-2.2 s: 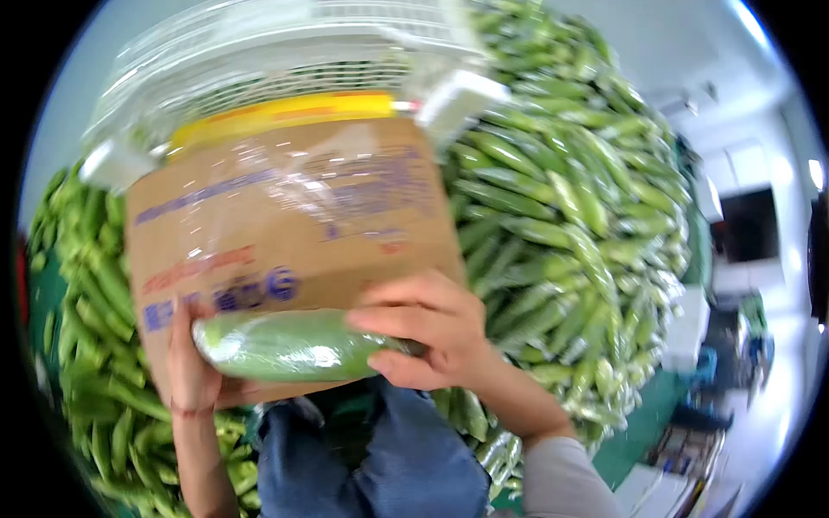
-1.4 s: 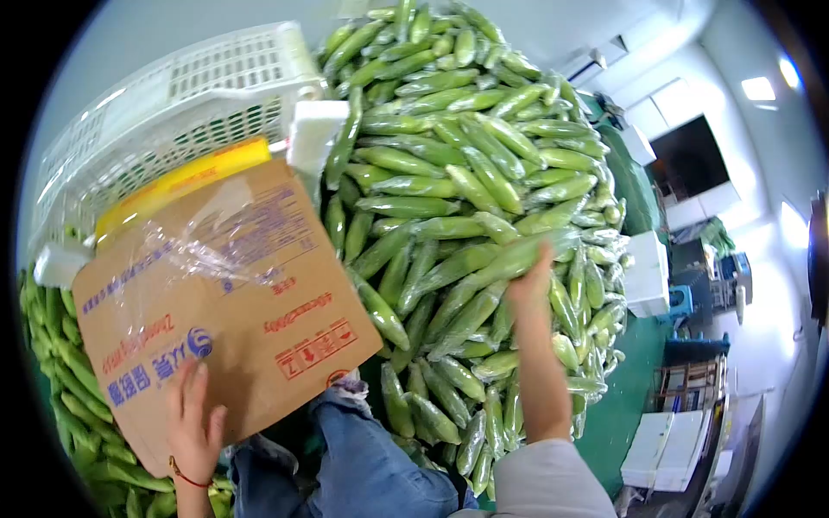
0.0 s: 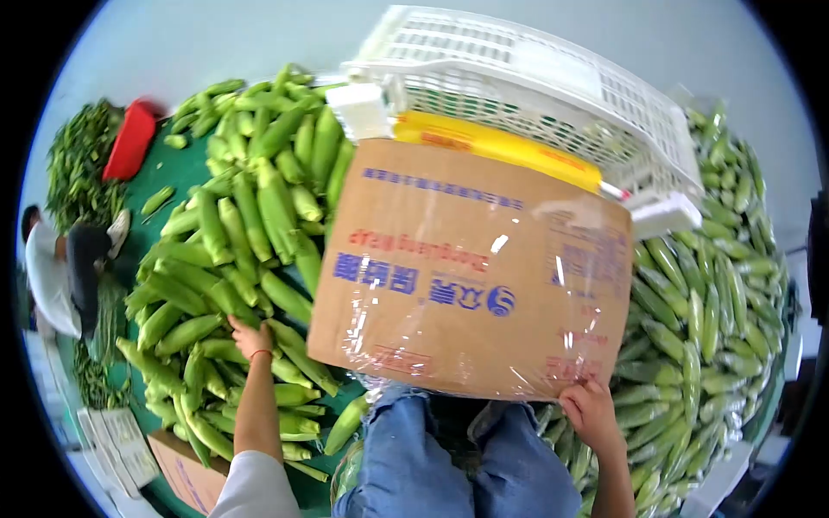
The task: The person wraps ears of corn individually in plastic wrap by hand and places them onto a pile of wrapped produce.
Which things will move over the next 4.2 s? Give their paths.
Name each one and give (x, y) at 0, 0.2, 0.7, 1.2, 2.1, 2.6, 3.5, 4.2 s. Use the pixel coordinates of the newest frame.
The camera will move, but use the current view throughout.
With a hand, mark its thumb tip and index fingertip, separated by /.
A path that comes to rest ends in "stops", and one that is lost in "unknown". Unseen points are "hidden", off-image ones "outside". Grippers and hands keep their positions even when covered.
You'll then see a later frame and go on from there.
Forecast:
green ear of corn: (233, 306) (237, 311) (535, 336) (496, 304) (499, 292) (479, 434) (517, 352) (661, 382)
left hand: (262, 323)/(228, 315) (253, 321)/(225, 312) (475, 355)/(510, 324) (381, 335)/(378, 321) (483, 214)/(486, 160) (491, 220)/(499, 186) (459, 274)/(467, 272) (559, 409)/(593, 356)
right hand: (562, 402)/(567, 401) (561, 403)/(565, 401) (576, 410)/(579, 407) (521, 302)/(535, 289) (483, 347)/(493, 297) (499, 439)/(501, 395) (562, 391)/(576, 358) (641, 377)/(634, 361)

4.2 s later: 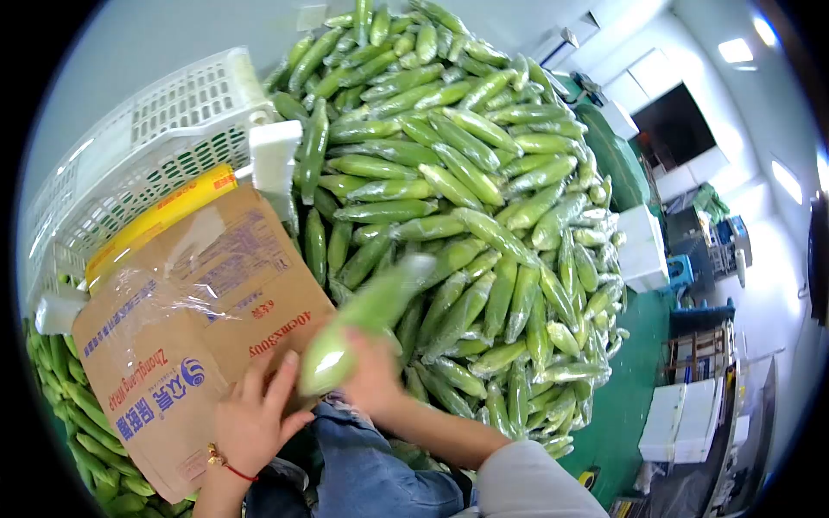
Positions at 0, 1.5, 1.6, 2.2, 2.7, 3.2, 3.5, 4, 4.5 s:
green ear of corn: (180, 494) (180, 494) (189, 494) (171, 451) (165, 392) (174, 383) (210, 455) (145, 357) (238, 411)
left hand: (299, 420)/(270, 360) (203, 491)/(182, 494) (202, 484)/(182, 496) (180, 492)/(149, 462) (207, 456)/(183, 441) (159, 369)/(160, 358) (240, 466)/(192, 419) (144, 316)/(136, 279) (183, 383)/(165, 347)
right hand: (352, 327)/(341, 314) (319, 418)/(313, 423) (310, 414)/(301, 420) (295, 408)/(293, 409) (194, 386)/(183, 349) (180, 372)/(186, 345) (213, 422)/(224, 395) (177, 368)/(147, 333) (262, 387)/(260, 388)

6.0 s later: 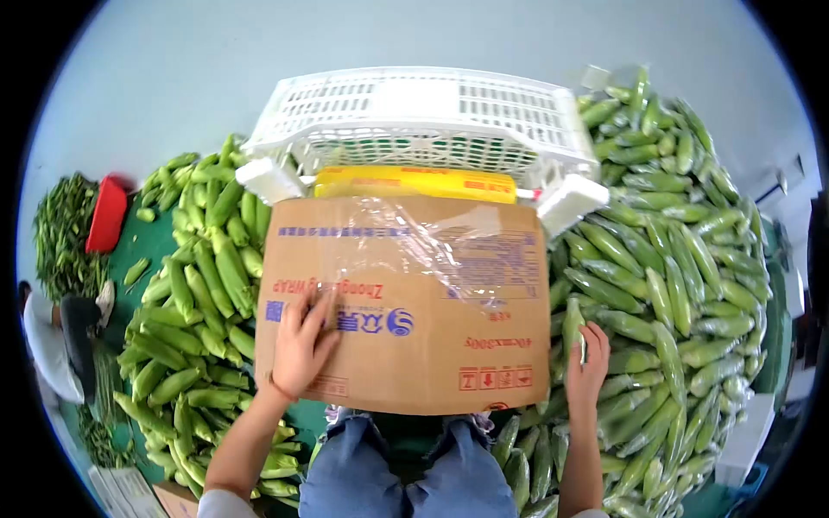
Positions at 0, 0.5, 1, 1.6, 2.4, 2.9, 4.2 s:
green ear of corn: (305, 454) (305, 454) (323, 441) (417, 370) (401, 359) (385, 289) (455, 411)
left hand: (340, 328)/(335, 292) (284, 348)/(283, 346) (328, 457)/(308, 443) (404, 395)/(431, 356) (374, 358)/(370, 329) (382, 263)/(387, 215) (391, 421)/(401, 372)
right hand: (560, 348)/(570, 328) (519, 353)/(518, 354) (498, 402)/(498, 401) (493, 404)/(495, 395) (425, 339)/(442, 333) (389, 310)/(388, 272) (553, 394)/(532, 338)

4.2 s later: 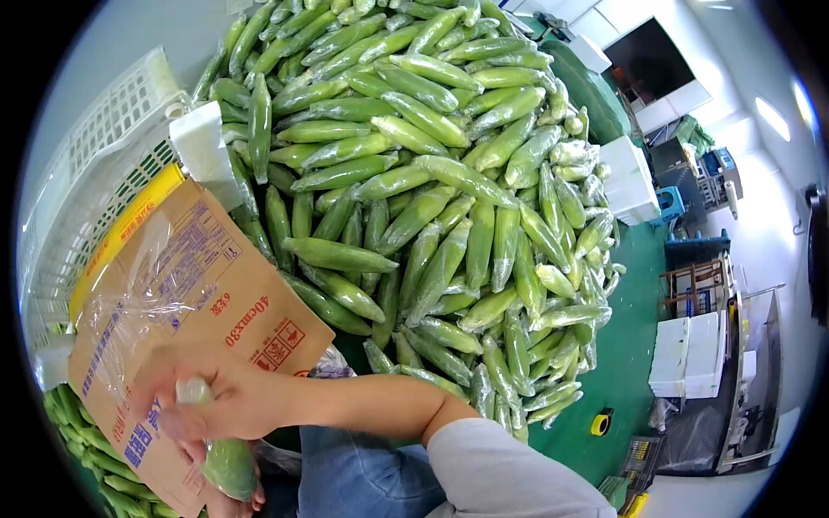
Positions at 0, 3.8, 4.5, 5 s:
right hand: (178, 419)/(137, 371) (290, 362)/(294, 358) (312, 354)/(317, 352) (282, 392)/(288, 389)

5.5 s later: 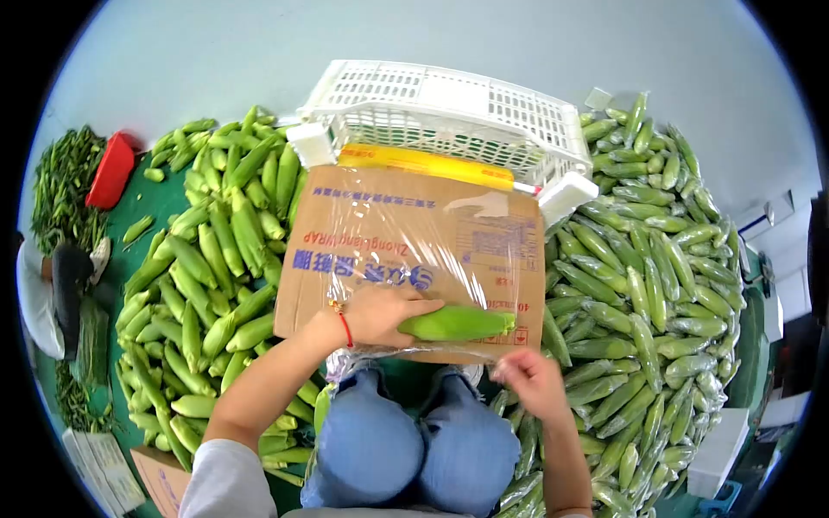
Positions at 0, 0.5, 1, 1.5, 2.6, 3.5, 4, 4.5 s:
green ear of corn: (449, 322) (403, 294) (409, 290) (397, 355) (479, 332) hidden hidden hidden
green ear of corn: (192, 339) (192, 339) (192, 339) (192, 339) (192, 339) (192, 339) (192, 339) (206, 293)
left hand: (410, 342)/(438, 301) (338, 247)/(339, 249) (405, 275)/(388, 227) (403, 231)/(412, 193) (399, 318)/(419, 341) (365, 226)/(369, 207) (297, 364)/(298, 354) (218, 314)/(199, 292)
right hand: (501, 363)/(500, 356) (437, 290)/(447, 281) (418, 298)/(433, 267) (428, 372)/(426, 336) (597, 278)/(571, 258) (485, 274)/(490, 259) (500, 354)/(500, 355) (493, 355)/(495, 356)

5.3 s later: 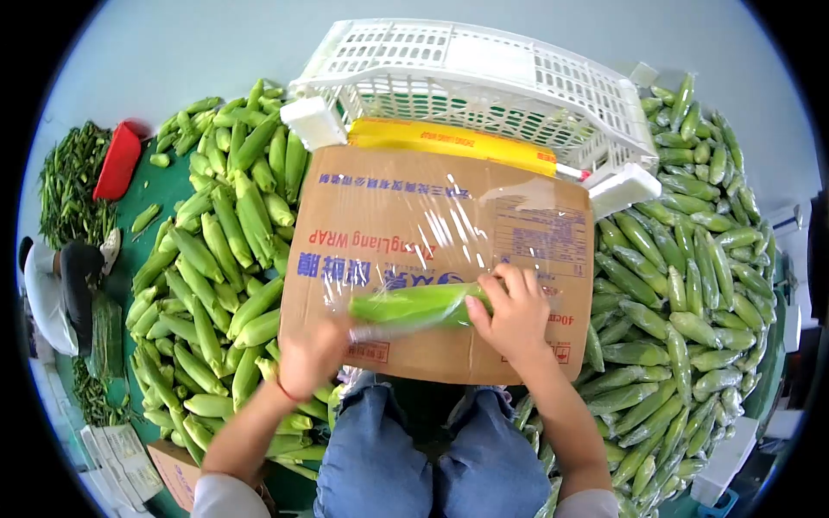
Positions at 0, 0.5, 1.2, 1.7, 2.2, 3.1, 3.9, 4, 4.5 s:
green ear of corn: (417, 306) (436, 347) (436, 410) (455, 324) (503, 381) hidden hidden hidden hidden
green ear of corn: (258, 330) (258, 330) hidden hidden hidden hidden (275, 323) (260, 329) (481, 337)
left hand: (342, 335)/(345, 327) (420, 369)/(407, 308) (441, 223)/(451, 181) (410, 211)/(415, 197) (420, 352)/(436, 376) (371, 222)/(375, 213) (272, 343)/(254, 324) (257, 352)/(242, 347) (440, 359)/(465, 326)
right hand: (468, 298)/(484, 282) (459, 338)/(482, 326) (471, 436)/(469, 390) (491, 316)/(409, 326) (597, 360)/(591, 326) (542, 271)/(537, 259) (539, 385)/(538, 385) (535, 387)/(536, 384) (556, 406)/(552, 406)

